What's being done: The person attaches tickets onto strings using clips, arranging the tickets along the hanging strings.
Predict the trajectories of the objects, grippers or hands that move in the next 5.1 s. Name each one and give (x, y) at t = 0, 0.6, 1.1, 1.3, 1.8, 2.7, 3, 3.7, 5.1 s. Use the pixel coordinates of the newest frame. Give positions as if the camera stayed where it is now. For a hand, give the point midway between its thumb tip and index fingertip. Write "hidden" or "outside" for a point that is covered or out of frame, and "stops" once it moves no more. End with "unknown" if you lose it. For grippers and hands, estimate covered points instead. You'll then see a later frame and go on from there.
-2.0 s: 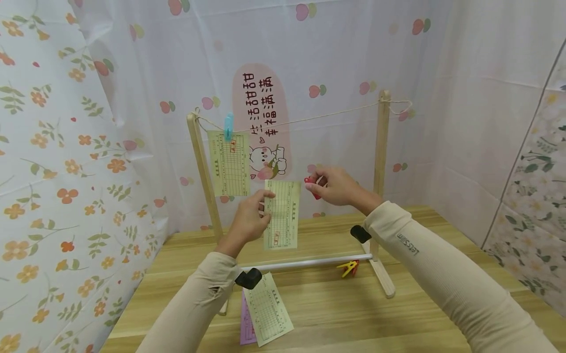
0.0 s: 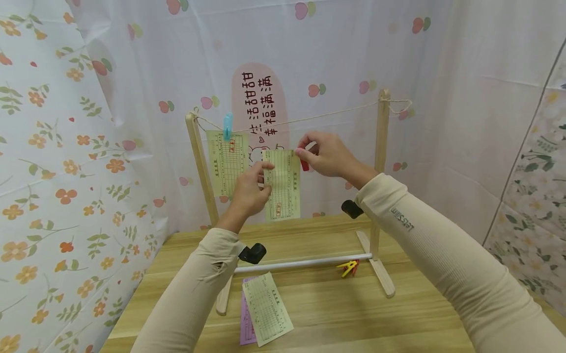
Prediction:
pale yellow paper ticket: (282, 183) (279, 179) (279, 171) (279, 170) (278, 163) (276, 162) stops
red plastic clip: (303, 160) (299, 149) (296, 138) (296, 135) (291, 125) (277, 116) (275, 117) (272, 125) (271, 127)
left hand: (274, 178) (271, 171) (271, 165) (270, 163) (269, 156) (267, 155) stops
right hand: (301, 153) (298, 143) (297, 134) (296, 130) (293, 120) (280, 105) (277, 106) (274, 113) (270, 119)

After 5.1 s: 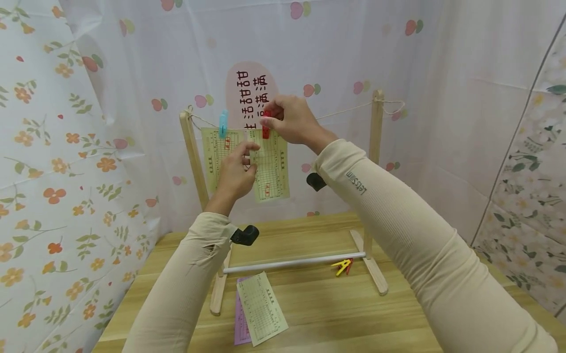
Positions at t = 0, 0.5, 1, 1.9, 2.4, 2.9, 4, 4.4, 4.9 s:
left hand: (260, 156) (260, 157) (260, 158) (255, 165) (250, 175) (248, 198) (253, 248) (254, 267) (254, 278)
right hand: (265, 118) (264, 117) (274, 106) (311, 122) (322, 145) (329, 171) (339, 224) (341, 245) (341, 258)

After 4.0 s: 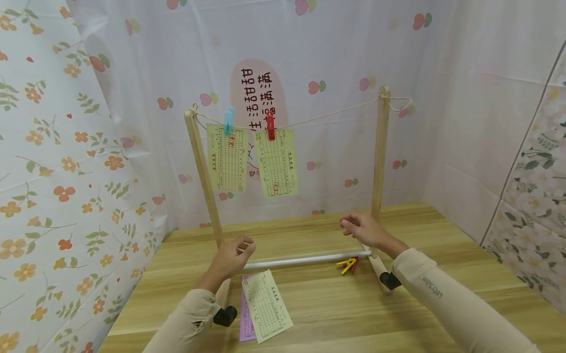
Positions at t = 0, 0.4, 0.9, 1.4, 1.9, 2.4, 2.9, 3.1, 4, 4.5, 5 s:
pale yellow paper ticket: (267, 306) (267, 306) (267, 306) (267, 306) (268, 306) (266, 305) (266, 301) (268, 302) (274, 287) (273, 285) (274, 279)
left hand: (258, 246) (259, 265) (259, 275) (260, 282) (261, 287) (260, 286) (258, 280) (258, 277) (258, 273) (262, 269) (266, 264)
right hand: (344, 223) (346, 244) (347, 257) (347, 262) (349, 268) (351, 268) (352, 271) (353, 272) (352, 269) stops

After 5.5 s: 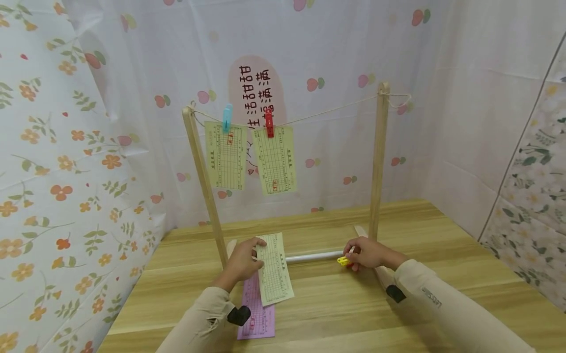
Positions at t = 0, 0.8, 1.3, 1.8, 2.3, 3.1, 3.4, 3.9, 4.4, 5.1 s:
pale yellow paper ticket: (274, 270) (278, 257) (281, 251) (284, 247) (286, 244) (287, 242) (291, 241) (293, 237) (294, 231) (299, 223)
yellow plastic clip: (344, 260) (345, 248) (346, 241) (346, 236) (344, 225) (343, 222) (344, 220) (343, 213) (343, 208) (347, 197)
left hand: (267, 255) (274, 247) (278, 244) (281, 242) (283, 240) (285, 238) (288, 236) (290, 232) (291, 227) (297, 219)
right hand: (350, 259) (352, 250) (354, 244) (353, 239) (350, 231) (348, 228) (347, 224) (347, 217) (345, 211) (345, 195)

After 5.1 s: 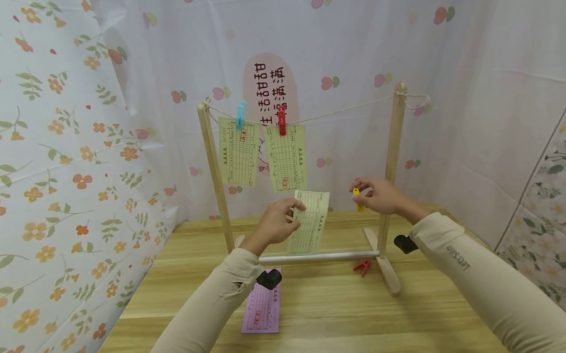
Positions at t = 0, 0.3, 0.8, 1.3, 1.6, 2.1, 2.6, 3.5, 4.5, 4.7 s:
pale yellow paper ticket: (308, 223) (309, 219) (314, 210) (321, 202) (321, 193) (325, 183) (328, 171) (325, 153) stops
yellow plastic clip: (357, 198) (357, 194) (359, 188) (357, 179) (358, 174) (358, 164) (356, 152) (350, 127) (329, 106) (327, 107)
left hand: (306, 218) (308, 212) (312, 202) (318, 193) (319, 187) (322, 177) (323, 163) (320, 146) stops
right hand: (356, 197) (355, 191) (356, 183) (357, 173) (358, 168) (359, 155) (357, 142) (353, 118) (336, 96) (334, 95)

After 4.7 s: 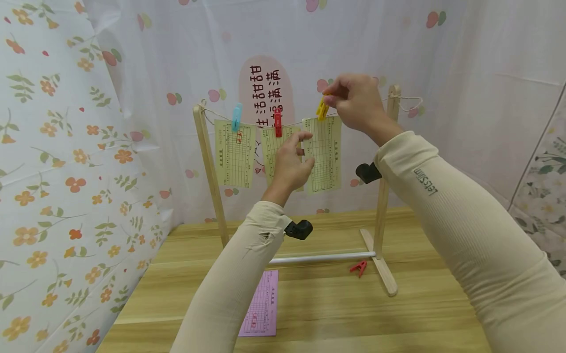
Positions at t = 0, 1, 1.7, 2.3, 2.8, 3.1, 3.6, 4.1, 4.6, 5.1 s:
left hand: (316, 146) (315, 148) (315, 145) (313, 149) (313, 153) (304, 158) (289, 169) (275, 193) (264, 221) (264, 243)
right hand: (330, 97) (324, 106) (320, 107) (320, 105) (329, 109) (340, 113) (355, 124) (359, 155) (358, 187) (358, 226)

